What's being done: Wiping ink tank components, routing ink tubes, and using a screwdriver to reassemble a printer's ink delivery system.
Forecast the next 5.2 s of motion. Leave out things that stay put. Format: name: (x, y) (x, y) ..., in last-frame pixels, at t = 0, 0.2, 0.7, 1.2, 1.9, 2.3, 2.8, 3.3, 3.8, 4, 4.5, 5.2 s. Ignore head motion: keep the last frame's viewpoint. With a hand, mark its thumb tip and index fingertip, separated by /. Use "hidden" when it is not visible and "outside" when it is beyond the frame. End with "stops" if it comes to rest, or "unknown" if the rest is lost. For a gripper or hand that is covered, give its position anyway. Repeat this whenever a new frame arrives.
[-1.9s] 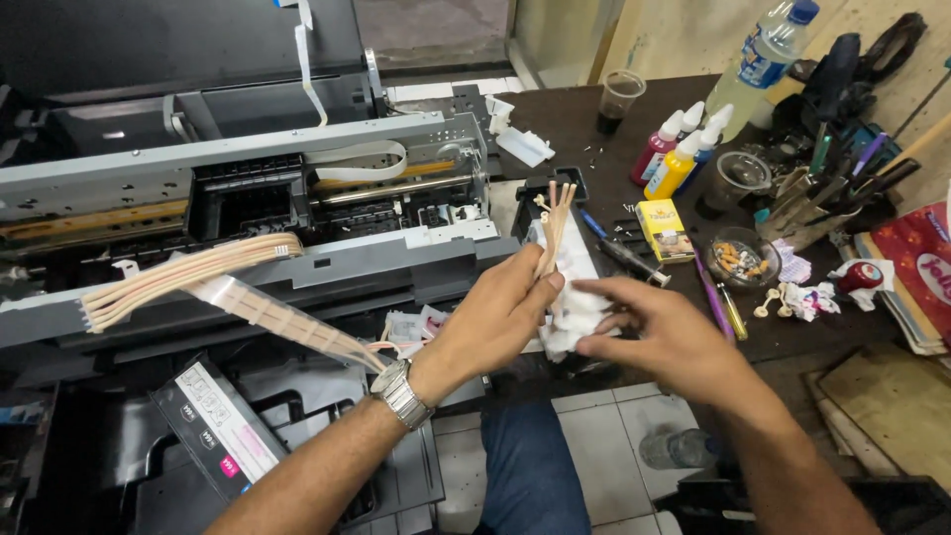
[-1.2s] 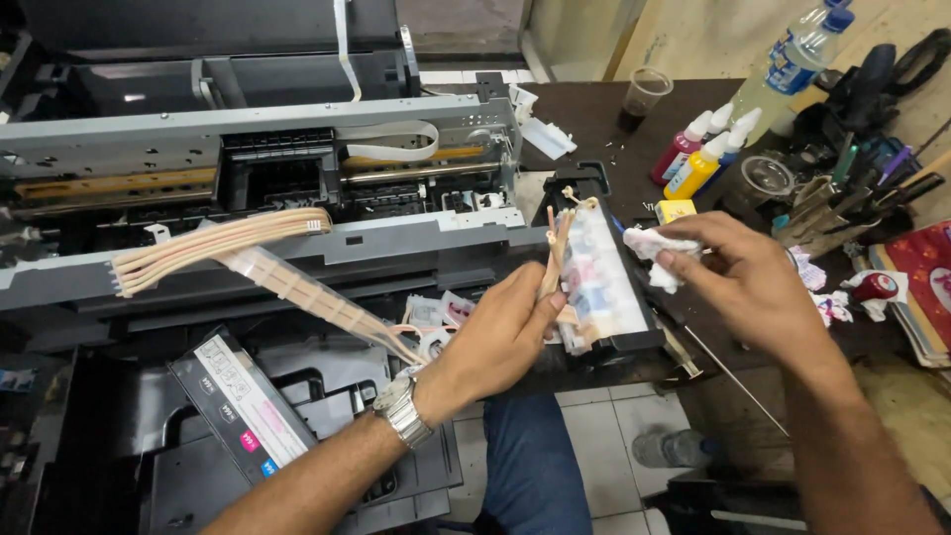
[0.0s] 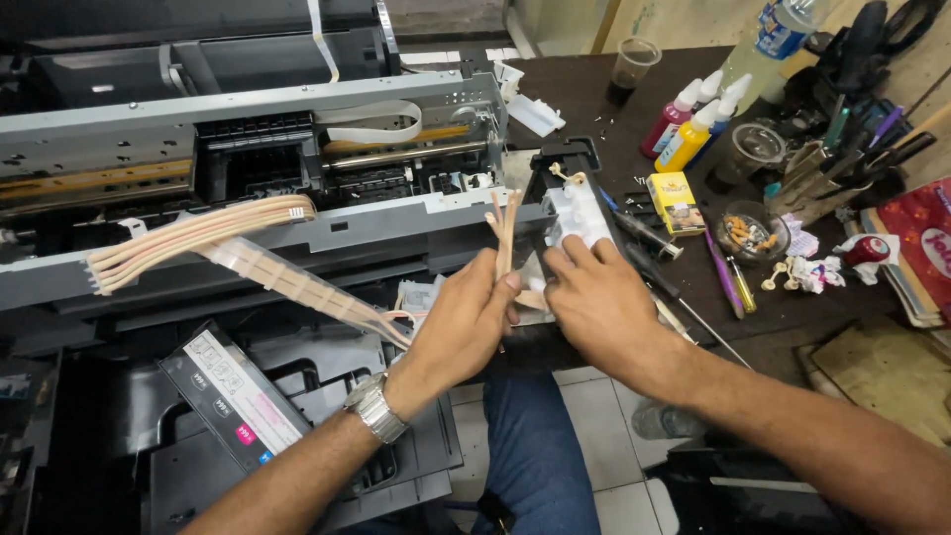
ink tank unit with black base: (581, 235) (581, 235) (581, 235) (628, 266) (733, 290) (708, 331) (604, 327) (578, 318) (587, 340) (597, 344) (607, 346) (603, 311)
short bundle of beige ink tubes: (504, 250) (502, 251) (576, 235) (640, 207) (810, 212) (784, 229) (654, 201) (629, 211) (638, 193) (645, 202) (637, 236) (600, 218)
left hand: (514, 272)/(513, 293) (512, 268)/(511, 291) (586, 250)/(576, 263) (655, 212)/(639, 221) (842, 233)/(816, 209) (822, 232)/(773, 228) (684, 189)/(656, 194) (658, 190)/(624, 206) (664, 174)/(657, 188) (709, 211)/(652, 212) (709, 278)/(634, 219) (654, 257)/(598, 223)
right hand: (559, 300)/(560, 293) (564, 304)/(565, 291) (681, 283)/(677, 256) (596, 315)/(649, 282) (735, 339)/(750, 301) (765, 354)/(733, 294) (687, 316)/(636, 232) (649, 289)/(611, 252) (669, 290)/(616, 215) (658, 297)/(607, 229) (660, 299)/(619, 272) (707, 268)/(715, 228)

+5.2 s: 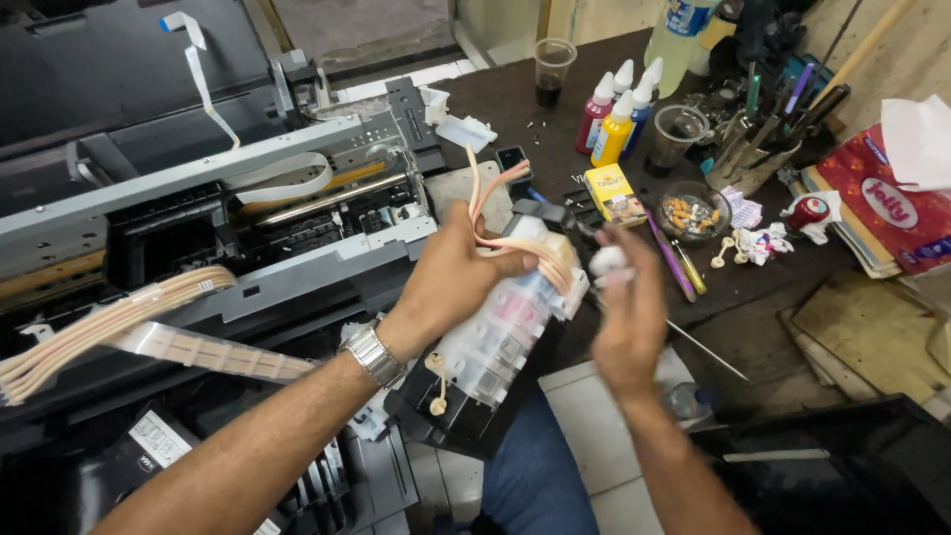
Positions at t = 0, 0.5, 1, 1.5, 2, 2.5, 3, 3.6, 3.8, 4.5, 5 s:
ink tank unit with black base: (490, 339) (492, 320) (494, 314) (493, 316) (492, 312) (494, 311) (559, 323) (555, 332) (559, 328) (539, 299) (527, 275)
short bundle of beige ink tubes: (490, 241) (489, 233) (483, 225) (482, 226) (480, 227) (487, 228) (579, 236) (549, 214) (527, 211) (493, 169) (502, 143)
crumpled white tissue: (609, 266) (540, 308) (511, 399) (534, 386) (501, 386) (587, 374) (599, 387) (613, 372) (620, 353) hidden hidden
left hand: (546, 272)/(494, 245) (532, 247)/(481, 225) (524, 235)/(476, 220) (525, 235)/(476, 220) (524, 238)/(476, 221) (526, 243)/(479, 224) (610, 273)/(586, 230) (566, 219)/(542, 224) (552, 233)/(523, 230) (498, 212)/(486, 197) (499, 181)/(485, 169)
right hand: (613, 269)/(617, 227) (553, 323)/(540, 293) (517, 409)/(512, 389) (528, 407)/(533, 382) (499, 413)/(512, 373) (592, 353)/(571, 350) (588, 347)/(583, 320) (586, 315)/(589, 343) (576, 297)/(587, 336) (532, 250)/(569, 272) (525, 247)/(566, 266)

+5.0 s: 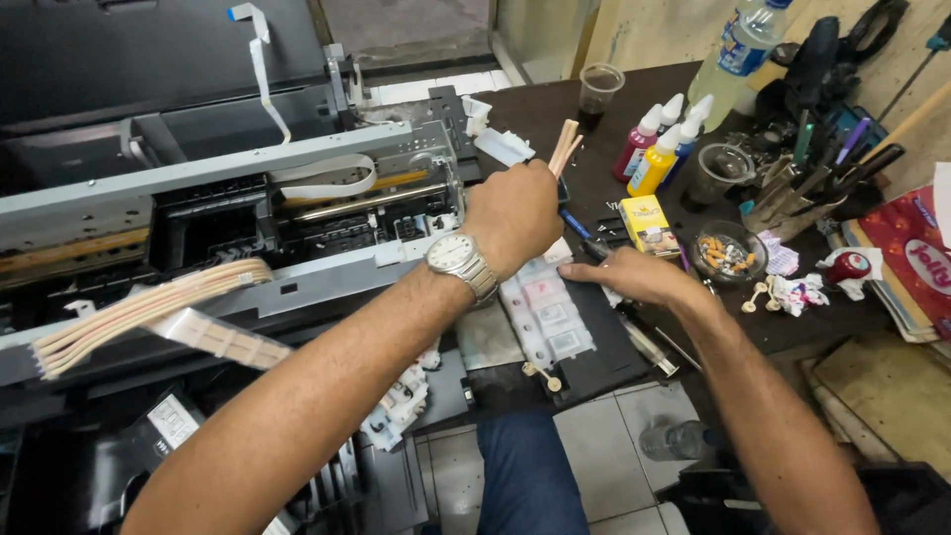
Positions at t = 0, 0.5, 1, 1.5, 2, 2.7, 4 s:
ink tank unit with black base: (562, 305) (566, 314) (566, 314) (566, 314) (560, 317) (599, 297) (588, 280)
short bundle of beige ink tubes: (553, 171) (547, 197) (556, 227) (537, 182) (554, 174) (539, 189) (535, 204)
crumpled white tissue: hidden (682, 292) (666, 309) stops
left hand: (546, 208)/(532, 194) (531, 219)/(528, 203) (546, 236)/(546, 235) (547, 193)/(530, 210) (569, 190)/(565, 198) (553, 211)/(534, 222) (541, 221)/(528, 222)
right hand: (563, 276)/(598, 298) (676, 295)/(672, 280) (655, 355)/(680, 328) (619, 380)/(623, 381) (615, 384)/(629, 395) (670, 347)/(679, 329) (646, 318)/(677, 280)

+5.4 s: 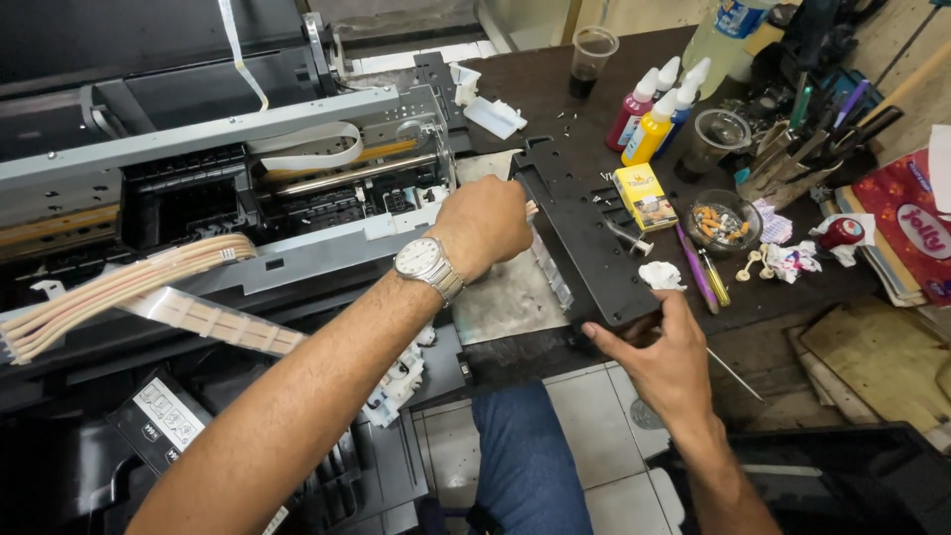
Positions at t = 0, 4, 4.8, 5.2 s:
ink tank unit with black base: (580, 238) (564, 208) stops
short bundle of beige ink tubes: (529, 211) (504, 213) stops
long black-handled screwdriver: (713, 355) (721, 340) (798, 191) (712, 134)
left hand: (520, 223)/(504, 221) (592, 424)/(585, 407) (615, 313)/(591, 252) (613, 313)/(606, 288)
right hand: (588, 331)/(648, 305) (720, 348)/(723, 357) (929, 154)/(902, 175) (815, 80)/(772, 163)

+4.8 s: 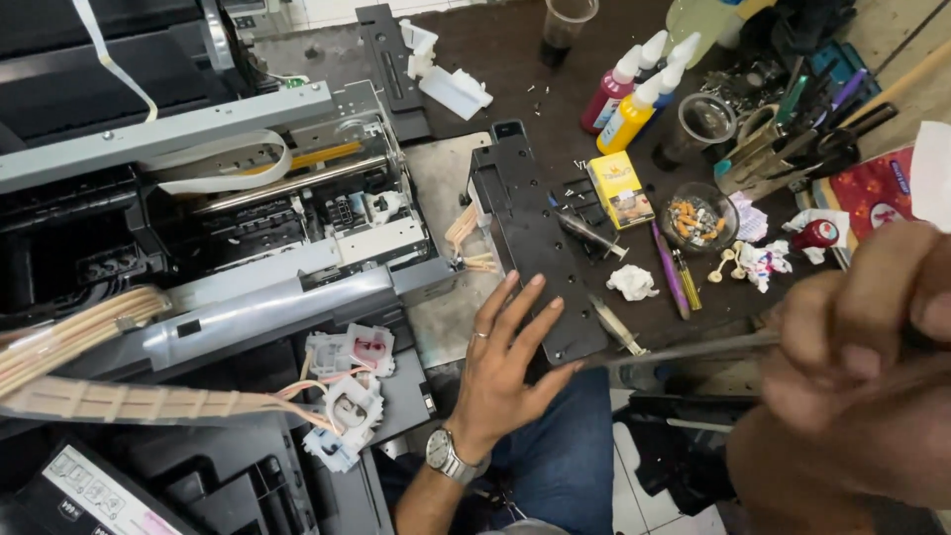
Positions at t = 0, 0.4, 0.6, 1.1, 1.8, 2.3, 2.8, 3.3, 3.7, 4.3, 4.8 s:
long black-handled screwdriver: (802, 339) (720, 325) (697, 318) (654, 348) (634, 355) (635, 355) (660, 300) (666, 318) (656, 292) (719, 284) (867, 271)
left hand: (583, 361)/(559, 301) (581, 362)/(574, 340) (580, 362)/(574, 340) (578, 362)/(574, 342) (577, 364)/(569, 341) (578, 364)/(571, 339) (575, 362)/(577, 338) (572, 364)/(573, 338) (574, 362)/(567, 329) (570, 359)/(571, 336) (563, 354)/(574, 341)
right hand: outside/(925, 333) (880, 359)/(781, 325) (835, 345)/(723, 310) (788, 435)/(739, 327) (776, 428)/(683, 313) (720, 392)/(647, 394) (705, 297)/(616, 283) (632, 351)/(610, 323) (632, 334)/(604, 276) (658, 328)/(658, 248) outside/(949, 156)

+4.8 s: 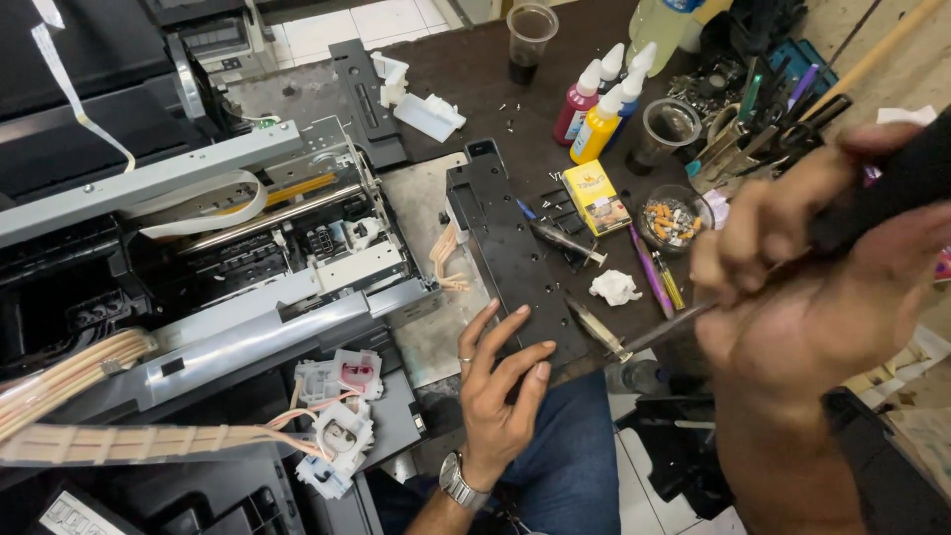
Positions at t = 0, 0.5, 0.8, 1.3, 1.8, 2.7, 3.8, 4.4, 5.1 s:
long black-handled screwdriver: (780, 265) (712, 242) (690, 236) (675, 239) (640, 254) (618, 259) (718, 216) (684, 202) (740, 174)
left hand: (539, 362)/(550, 349) (545, 365)/(547, 350) (545, 365)/(548, 349) (543, 363)/(550, 349) (541, 365)/(548, 351) (543, 366)/(548, 352) (536, 337)/(531, 310) (528, 328)/(525, 304) (534, 337)/(545, 332)
right hand: (934, 228)/(846, 152) (803, 235)/(741, 177) (745, 224)/(717, 182) (726, 228)/(667, 276) (688, 244)/(636, 238) (598, 292)/(601, 267) (667, 257)/(669, 198) (639, 255)/(632, 197) (871, 147)/(750, 103)

